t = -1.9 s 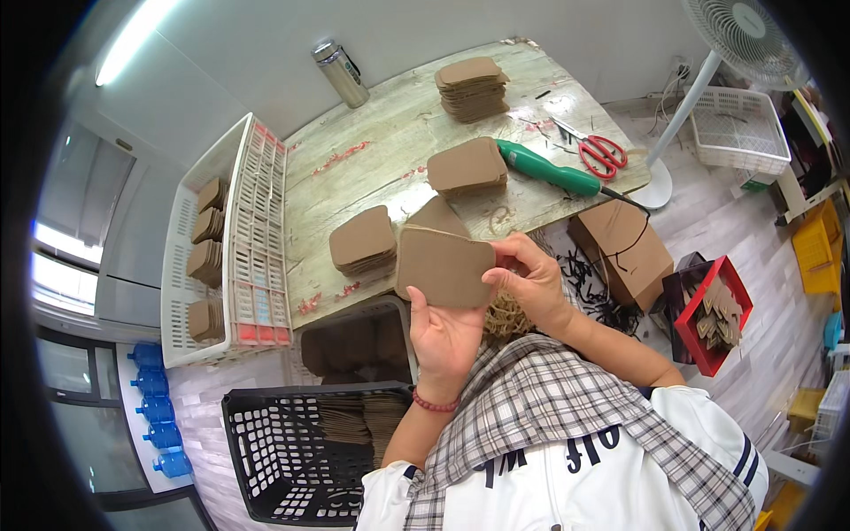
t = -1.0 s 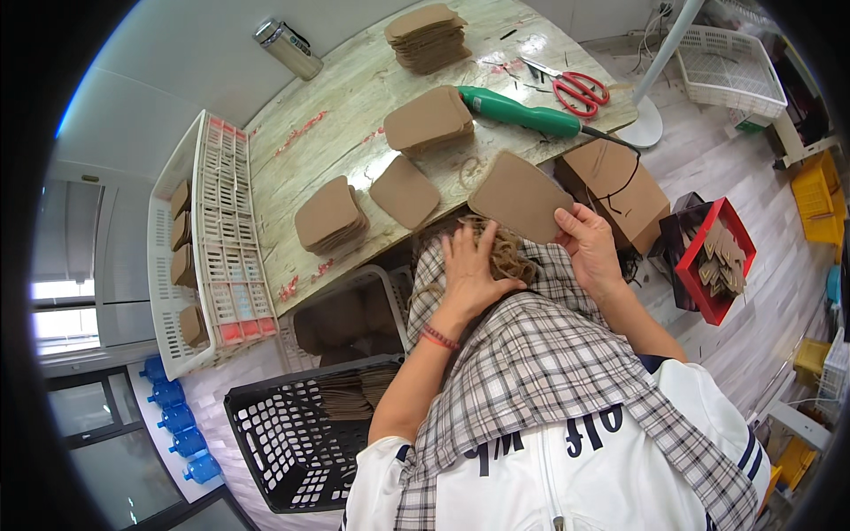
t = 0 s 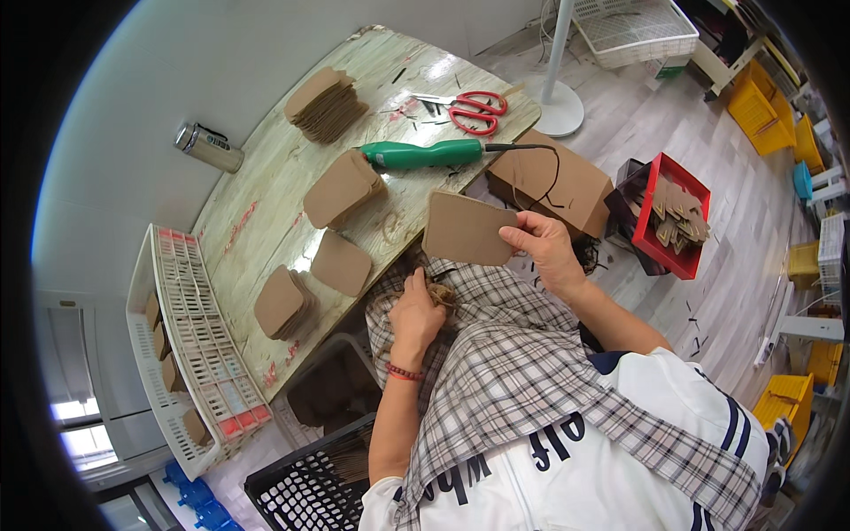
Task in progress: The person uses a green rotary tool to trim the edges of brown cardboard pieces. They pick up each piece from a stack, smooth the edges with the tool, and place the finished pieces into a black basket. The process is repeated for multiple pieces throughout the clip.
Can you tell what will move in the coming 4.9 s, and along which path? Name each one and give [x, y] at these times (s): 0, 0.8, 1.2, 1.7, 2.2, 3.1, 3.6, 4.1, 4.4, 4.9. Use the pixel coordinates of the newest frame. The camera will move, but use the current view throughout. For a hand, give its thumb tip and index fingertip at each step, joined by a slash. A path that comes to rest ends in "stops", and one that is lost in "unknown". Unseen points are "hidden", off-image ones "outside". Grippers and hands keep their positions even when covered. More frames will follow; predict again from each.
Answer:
green electric trimming tool: [422, 155] [422, 155] [422, 155] [422, 155] [422, 155] [422, 155] [417, 152] [442, 239] [437, 257] [438, 259]
bundle of brown trimming scraps: [441, 299] [456, 256] [454, 242] [564, 252] hidden hidden hidden hidden hidden hidden
brown cardboard piece: [469, 230] [512, 178] [581, 161] [603, 153] [513, 196] [379, 259] [345, 271] [328, 267] [327, 268] [338, 265]
left hand: [435, 303]/[419, 271] [441, 246]/[445, 233] [433, 222]/[448, 217] [565, 223]/[569, 224] [515, 235]/[526, 207] [370, 269]/[366, 252] [353, 277]/[338, 258] [339, 271]/[320, 261] [339, 272]/[320, 261] [358, 268]/[333, 253]
right hand: [505, 231]/[499, 229] [554, 188]/[546, 191] [622, 179]/[614, 177] [642, 176]/[635, 173] [559, 210]/[550, 208] [427, 247]/[426, 249] [415, 167]/[426, 142] [450, 240]/[452, 242] [445, 267]/[450, 262] [448, 269]/[452, 262]

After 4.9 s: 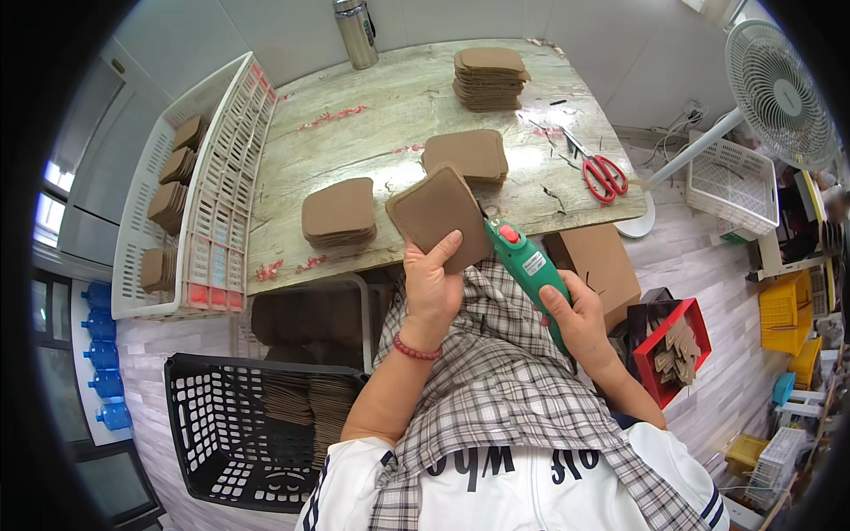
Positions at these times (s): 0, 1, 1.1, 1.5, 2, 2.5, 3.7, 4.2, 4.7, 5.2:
green electric trimming tool: [535, 273] [553, 268] [554, 268] [554, 271] [555, 282] [544, 296] [528, 301] [516, 301] [552, 274] [558, 285]
brown cardboard piece: [440, 218] [469, 246] [466, 246] [467, 247] [458, 260] [453, 278] [430, 289] [445, 308] [430, 221] [467, 151]
left hand: [458, 234]/[440, 204] [480, 263]/[473, 233] [478, 262]/[472, 232] [478, 261]/[472, 232] [457, 274]/[459, 244] [445, 298]/[459, 264] [424, 279]/[423, 260] [439, 296]/[440, 238] [411, 205]/[409, 183] [448, 173]/[438, 140]
right hand: [544, 288]/[538, 283] [564, 283]/[554, 281] [564, 284]/[556, 282] [564, 288]/[556, 284] [567, 300]/[561, 293] [559, 311]/[556, 302] [543, 311]/[540, 312] [530, 310]/[529, 311] [560, 285]/[554, 292] [566, 298]/[560, 303]

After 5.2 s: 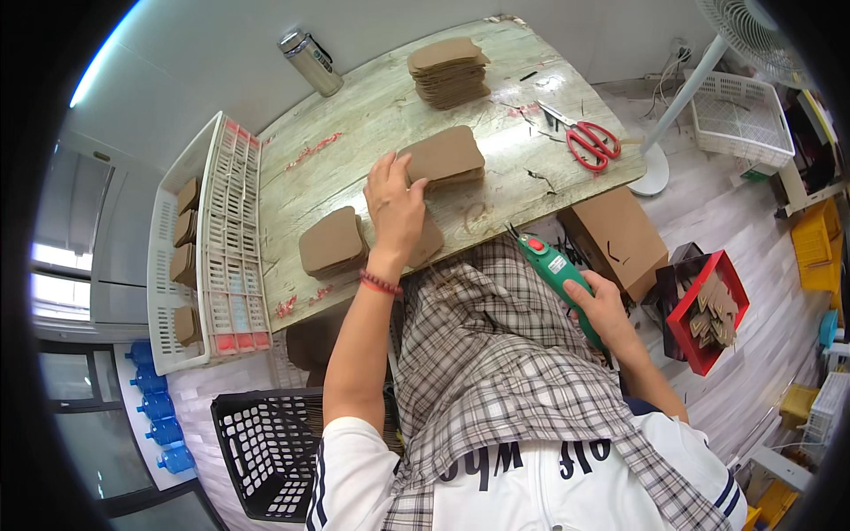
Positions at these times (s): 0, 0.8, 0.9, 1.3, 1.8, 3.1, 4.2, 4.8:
green electric trimming tool: [559, 272] [556, 281] [554, 280] [557, 281] [548, 285] [537, 281] [562, 284] [549, 298]
brown cardboard piece: [440, 155] [320, 230] [320, 234] [323, 244] stops
brown cardboard piece: [428, 242] [428, 242] [428, 242] [409, 224] [424, 231] [429, 224] [462, 263] [474, 290]
left hand: [424, 182]/[405, 153] [328, 254]/[292, 199] [328, 258]/[294, 204] [440, 253]/[428, 229] [439, 248]/[396, 238] [438, 235]/[431, 220] [459, 277]/[455, 255] [466, 307]/[468, 278]
right hand: [567, 285]/[566, 290] [563, 291]/[562, 294] [562, 291]/[561, 293] [565, 292]/[564, 293] [556, 297]/[557, 298] [545, 297]/[543, 292] [576, 300]/[573, 296] [561, 316]/[562, 306]

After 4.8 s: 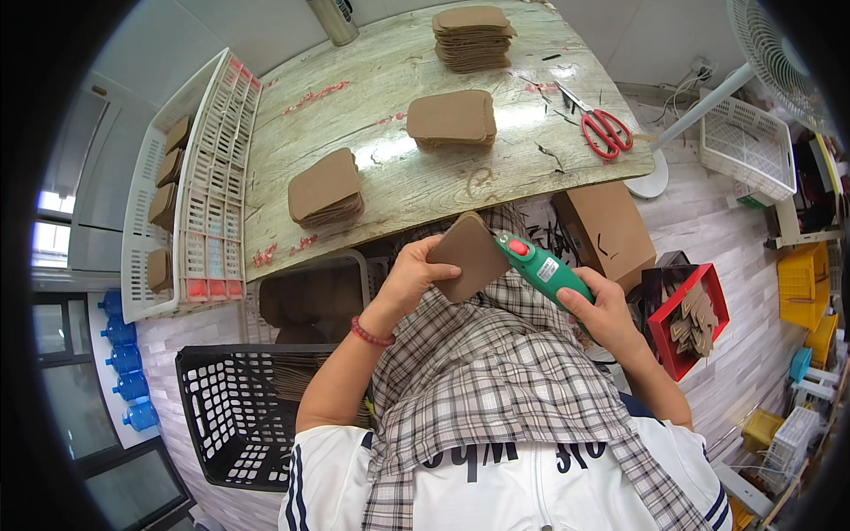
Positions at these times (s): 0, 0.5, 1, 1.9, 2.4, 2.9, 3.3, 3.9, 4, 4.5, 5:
green electric trimming tool: [547, 273] [542, 273] [535, 277] [523, 261] [532, 261] [545, 246] [548, 234] [552, 226] [555, 225] [567, 242] [551, 263]
brown cardboard piece: [469, 256] [439, 256] [428, 261] [349, 216] [322, 181] stops
brown cardboard piece: [449, 114] [449, 114] [449, 114] [449, 114] [449, 114] [418, 118] [432, 147] [465, 172] [474, 181] [469, 215] [472, 249]
left hand: [458, 273]/[463, 243] [427, 254]/[417, 237] [415, 249]/[412, 239] [333, 207]/[327, 191] [420, 124]/[424, 87] [421, 134]/[408, 119] [445, 162]/[430, 143] [479, 194]/[468, 170] [485, 203]/[475, 177] [463, 233]/[465, 200] [459, 268]/[473, 235]
right hand: [560, 293]/[559, 285] [556, 285]/[551, 286] [549, 290]/[546, 291] [535, 274]/[531, 273] [543, 275]/[542, 276] [552, 261]/[549, 266] [556, 249]/[549, 253] [563, 242]/[555, 248] [565, 239]/[556, 245] [582, 259]/[574, 260] [564, 281]/[564, 276]

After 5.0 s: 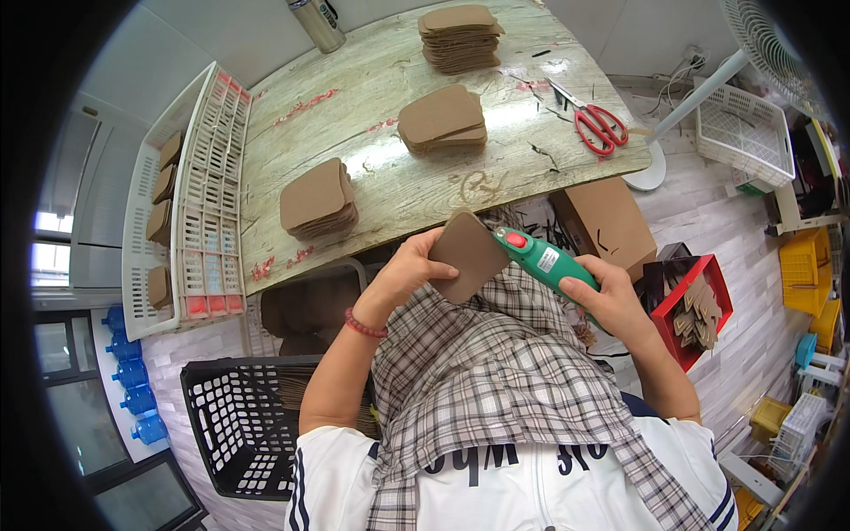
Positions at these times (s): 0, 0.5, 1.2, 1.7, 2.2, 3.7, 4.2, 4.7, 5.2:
green electric trimming tool: [549, 265] [541, 262] [527, 284] [499, 276] [532, 265] [550, 233] [557, 227] [568, 205] [548, 222]
brown cardboard piece: [467, 255] [438, 255] [437, 278] [449, 304] [311, 192] stops
brown cardboard piece: [440, 113] [440, 113] [440, 113] [440, 113] [440, 113] [441, 145] [466, 158] [492, 190] [439, 131]
left hand: [456, 274]/[468, 240] [426, 254]/[417, 237] [433, 266]/[431, 253] [442, 280]/[443, 264] [314, 156]/[295, 127] [444, 164]/[430, 148] [470, 175]/[458, 155] [495, 208]/[484, 182] [442, 148]/[427, 130]
right hand: [562, 283]/[562, 278] [556, 276]/[551, 279] [543, 298]/[543, 295] [519, 289]/[516, 287] [544, 277]/[543, 284] [559, 248]/[551, 256] [566, 242]/[557, 254] [579, 216]/[568, 229] [558, 236]/[550, 243]

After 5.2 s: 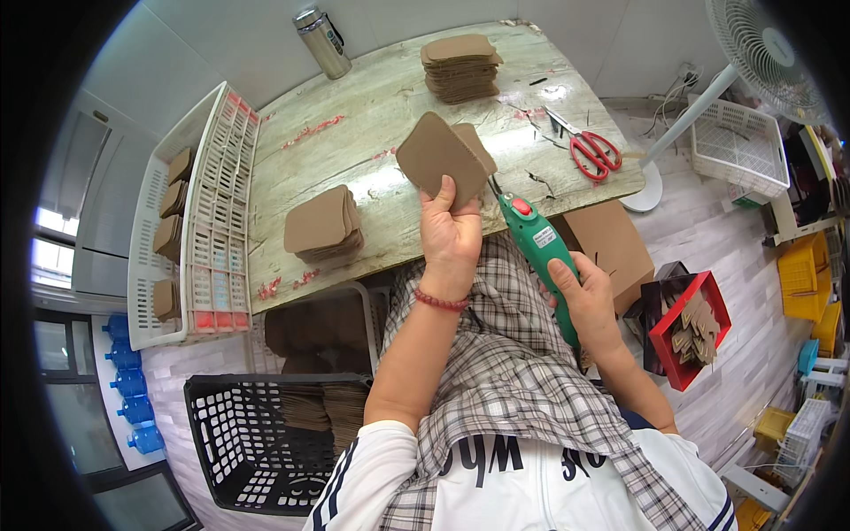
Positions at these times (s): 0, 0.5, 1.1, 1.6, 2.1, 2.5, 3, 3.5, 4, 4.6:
green electric trimming tool: [545, 247] [567, 226] [582, 269] [566, 290] [555, 289] [548, 297] [537, 306] [520, 278] [544, 274] [547, 256]
brown cardboard piece: [442, 161] [487, 177] [477, 225] [476, 261] [469, 277] [442, 278] [457, 300] [398, 263] [320, 215] [320, 215]
brown cardboard piece: [473, 143] [473, 143] [473, 143] [473, 143] [473, 143] [473, 143] [473, 143] [473, 143] [455, 155] [430, 170]
left hand: [445, 177]/[431, 159] [488, 195]/[474, 171] [461, 236]/[463, 209] [458, 270]/[465, 242] [452, 281]/[449, 256] [428, 265]/[423, 256] [450, 286]/[449, 273] [374, 248]/[371, 227] [434, 175]/[419, 143] [430, 186]/[422, 178]
right hand: [554, 261]/[547, 268] [576, 242]/[567, 248] [600, 284]/[590, 285] [581, 308]/[581, 300] [567, 303]/[565, 304] [564, 311]/[560, 310] [553, 319]/[553, 317] [535, 293]/[530, 297] [556, 286]/[551, 289] [555, 273]/[551, 279]

